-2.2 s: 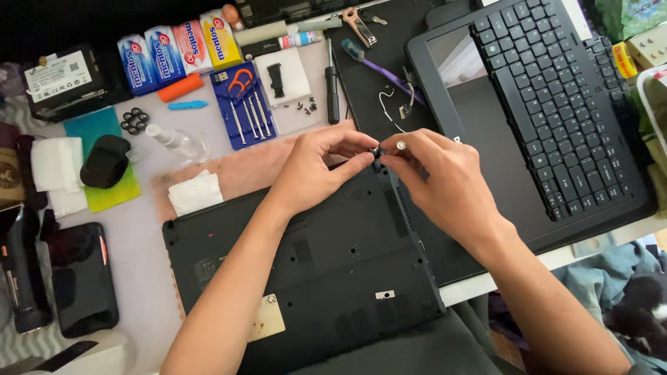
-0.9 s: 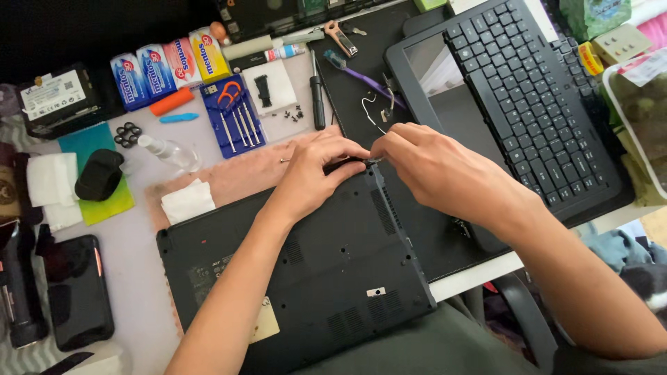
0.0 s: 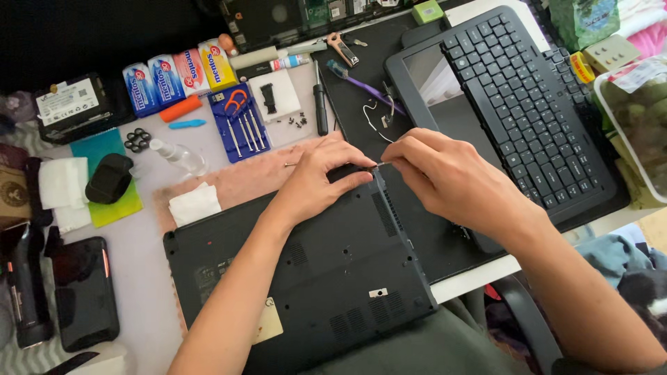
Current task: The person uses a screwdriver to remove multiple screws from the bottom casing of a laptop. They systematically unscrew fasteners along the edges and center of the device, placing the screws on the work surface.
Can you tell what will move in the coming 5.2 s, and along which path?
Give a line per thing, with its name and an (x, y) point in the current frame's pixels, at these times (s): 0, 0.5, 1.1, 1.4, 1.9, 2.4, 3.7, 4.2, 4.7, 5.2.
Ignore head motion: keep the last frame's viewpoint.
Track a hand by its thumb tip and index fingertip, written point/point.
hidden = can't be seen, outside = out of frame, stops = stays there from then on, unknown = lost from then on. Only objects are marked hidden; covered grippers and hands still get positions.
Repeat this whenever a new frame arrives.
silver precision screwdriver: (388, 162) (400, 167) (377, 169) (378, 168) (380, 168) (381, 164) (373, 170) stops
small shiny magnet: (372, 170) (355, 154) (355, 156) (357, 159) (359, 169) (365, 175) stops
left hand: (372, 177)/(375, 169) (353, 155)/(358, 153) (356, 160)/(358, 157) (358, 164)/(358, 160) (363, 174)/(364, 167) (366, 181)/(368, 172) (362, 188)/(363, 168) (364, 188)/(367, 176) (367, 188)/(366, 184) (367, 187)/(366, 182)
right hand: (400, 166)/(388, 162) (398, 173)/(402, 166) (369, 179)/(389, 171) (373, 172)/(420, 174) (364, 172)/(416, 178) (374, 168)/(415, 177) (376, 174)/(391, 172) (376, 175)/(387, 164) (414, 173)/(388, 178) (376, 172)/(396, 175)

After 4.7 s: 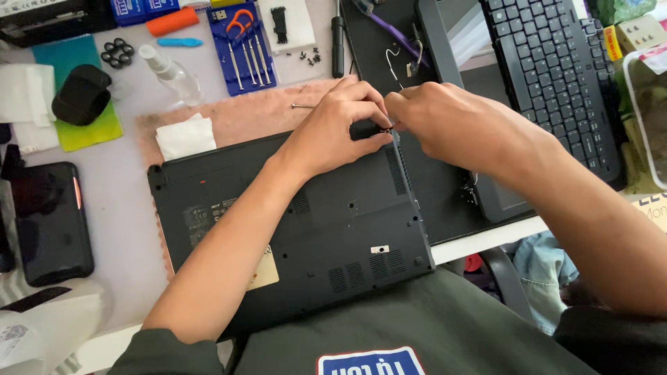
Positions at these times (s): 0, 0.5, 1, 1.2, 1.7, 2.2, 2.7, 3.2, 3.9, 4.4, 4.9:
silver precision screwdriver: (399, 123) (398, 122) (443, 112) (460, 108) (468, 108) (434, 108) (413, 111) (415, 107) (418, 101) (410, 107) (417, 103)
small shiny magnet: (387, 130) (386, 128) (384, 118) (386, 114) (401, 115) (397, 123) stops
left hand: (389, 137)/(389, 133) (389, 136)/(388, 130) (384, 125)/(382, 120) (389, 121)/(387, 115) (402, 120)/(402, 112) (397, 130)/(395, 120) (397, 130)/(396, 120) (398, 127)/(399, 118) stops
right hand: (442, 125)/(412, 130) (398, 122)/(419, 128) (438, 121)/(440, 113) (447, 115)/(451, 105) (455, 113)/(457, 110) (430, 104)/(431, 107) (418, 109)/(415, 111) (416, 105)/(418, 107) (418, 99)/(418, 103) (405, 110)/(416, 109) (412, 102)/(416, 106)

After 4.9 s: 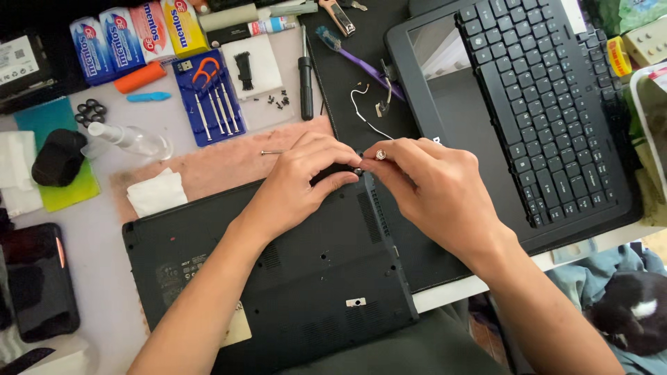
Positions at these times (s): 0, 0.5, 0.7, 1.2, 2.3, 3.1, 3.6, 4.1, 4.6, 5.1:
silver precision screwdriver: (373, 159) (368, 162) (369, 169) (363, 160) (377, 132) (363, 203) (342, 195) (342, 188) (343, 192) (331, 195)
small shiny magnet: (357, 172) (358, 173) (356, 172) (356, 169) (355, 157) (327, 156) (332, 187) (332, 195) (332, 197) (325, 196)
left hand: (358, 178)/(361, 166) (357, 177)/(361, 167) (356, 176)/(360, 167) (355, 172)/(359, 165) (352, 161)/(362, 153) (322, 158)/(337, 151) (329, 190)/(338, 185) (325, 201)/(336, 199) (325, 202)/(333, 197) (327, 203)/(322, 201)
right hand: (368, 159)/(374, 162) (366, 160)/(374, 165) (374, 169)/(363, 170) (365, 159)/(363, 156) (388, 127)/(369, 115) (361, 200)/(360, 198) (341, 198)/(345, 193) (339, 194)/(381, 203) (352, 197)/(382, 204) (356, 200)/(348, 215)

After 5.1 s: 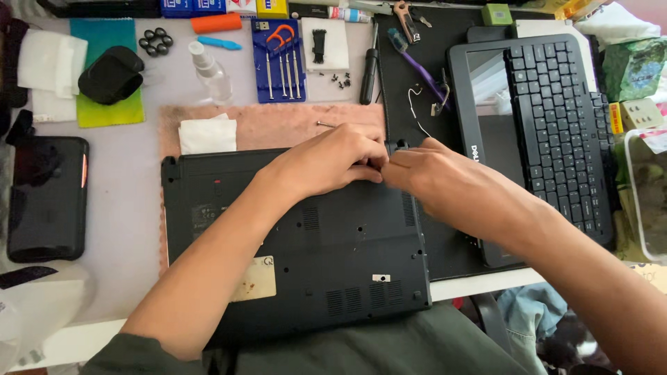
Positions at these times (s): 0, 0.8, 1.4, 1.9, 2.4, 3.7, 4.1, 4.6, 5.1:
silver precision screwdriver: (390, 171) (392, 171) (393, 173) (391, 174) (399, 171) (471, 261) (439, 258) (432, 247) (428, 255)
small shiny magnet: (380, 172) (385, 176) (388, 174) (385, 174) (390, 172) (431, 220) (422, 233) (420, 244) (419, 251)
left hand: (381, 179)/(377, 176) (381, 182)/(375, 176) (386, 183)/(378, 176) (382, 182)/(382, 176) (386, 179)/(389, 173) (428, 228)/(432, 221) (417, 240)/(421, 235) (415, 249)/(413, 244) (412, 253)/(410, 254)
right hand: (413, 179)/(402, 192) (397, 175)/(396, 176) (400, 174)/(397, 177) (401, 177)/(397, 182) (410, 167)/(405, 175) (468, 262)/(467, 258) (445, 257)/(446, 255) (429, 252)/(430, 246) (442, 261)/(429, 265)

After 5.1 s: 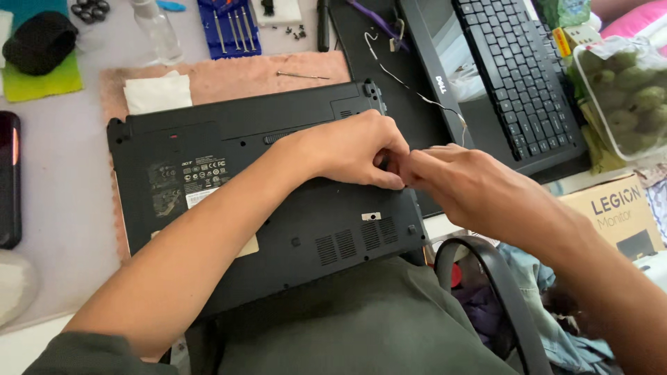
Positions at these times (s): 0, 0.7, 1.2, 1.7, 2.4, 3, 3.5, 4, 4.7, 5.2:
silver precision screwdriver: (413, 179) (424, 184) (430, 168) (442, 167) (451, 157) (438, 170) (430, 165) (434, 164) (437, 162) (441, 160)
left hand: (396, 183)/(396, 186) (405, 188)/(409, 185) (403, 187)/(405, 185) (405, 186)/(413, 183) (412, 182)/(417, 179) (407, 185)/(410, 182) stops
right hand: (428, 183)/(416, 189) (420, 193)/(431, 188) (419, 180)/(444, 168) (447, 166)/(441, 167) (452, 158)/(459, 149) (435, 169)/(443, 171) (432, 175)/(427, 152) (433, 171)/(430, 144) (431, 166)/(427, 145) (437, 164)/(434, 129)

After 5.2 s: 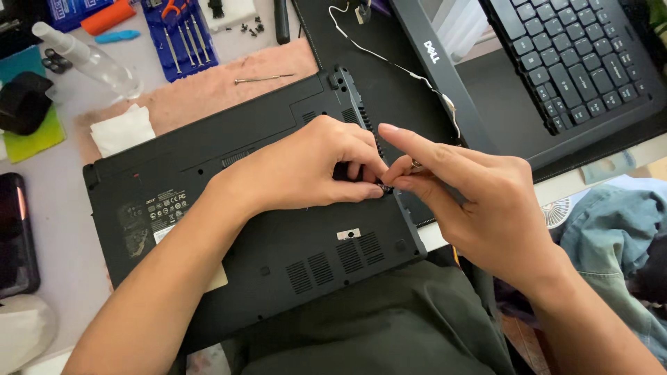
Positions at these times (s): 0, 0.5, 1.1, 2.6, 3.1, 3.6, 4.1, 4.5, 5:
silver precision screwdriver: (404, 172) (428, 164) (458, 152) (415, 261) (409, 270) (406, 268) (413, 269) (417, 260) (452, 255)
small shiny magnet: (384, 187) (389, 182) (396, 170) (392, 229) (393, 244) (394, 251) (398, 247) (398, 245) (411, 248)
left hand: (378, 196)/(387, 191) (385, 191)/(393, 186) (392, 180)/(400, 170) (385, 239)/(399, 233) (385, 253)/(401, 247) (386, 259)/(396, 256) (390, 256)/(398, 249) (392, 253)/(400, 249) (400, 252)/(413, 256)
right hand: (404, 174)/(386, 134) (419, 166)/(419, 124) (441, 157)/(459, 139) (440, 266)/(409, 249) (424, 269)/(411, 256) (429, 285)/(405, 264) (426, 293)/(413, 274) (457, 277)/(425, 272) (473, 260)/(462, 263)

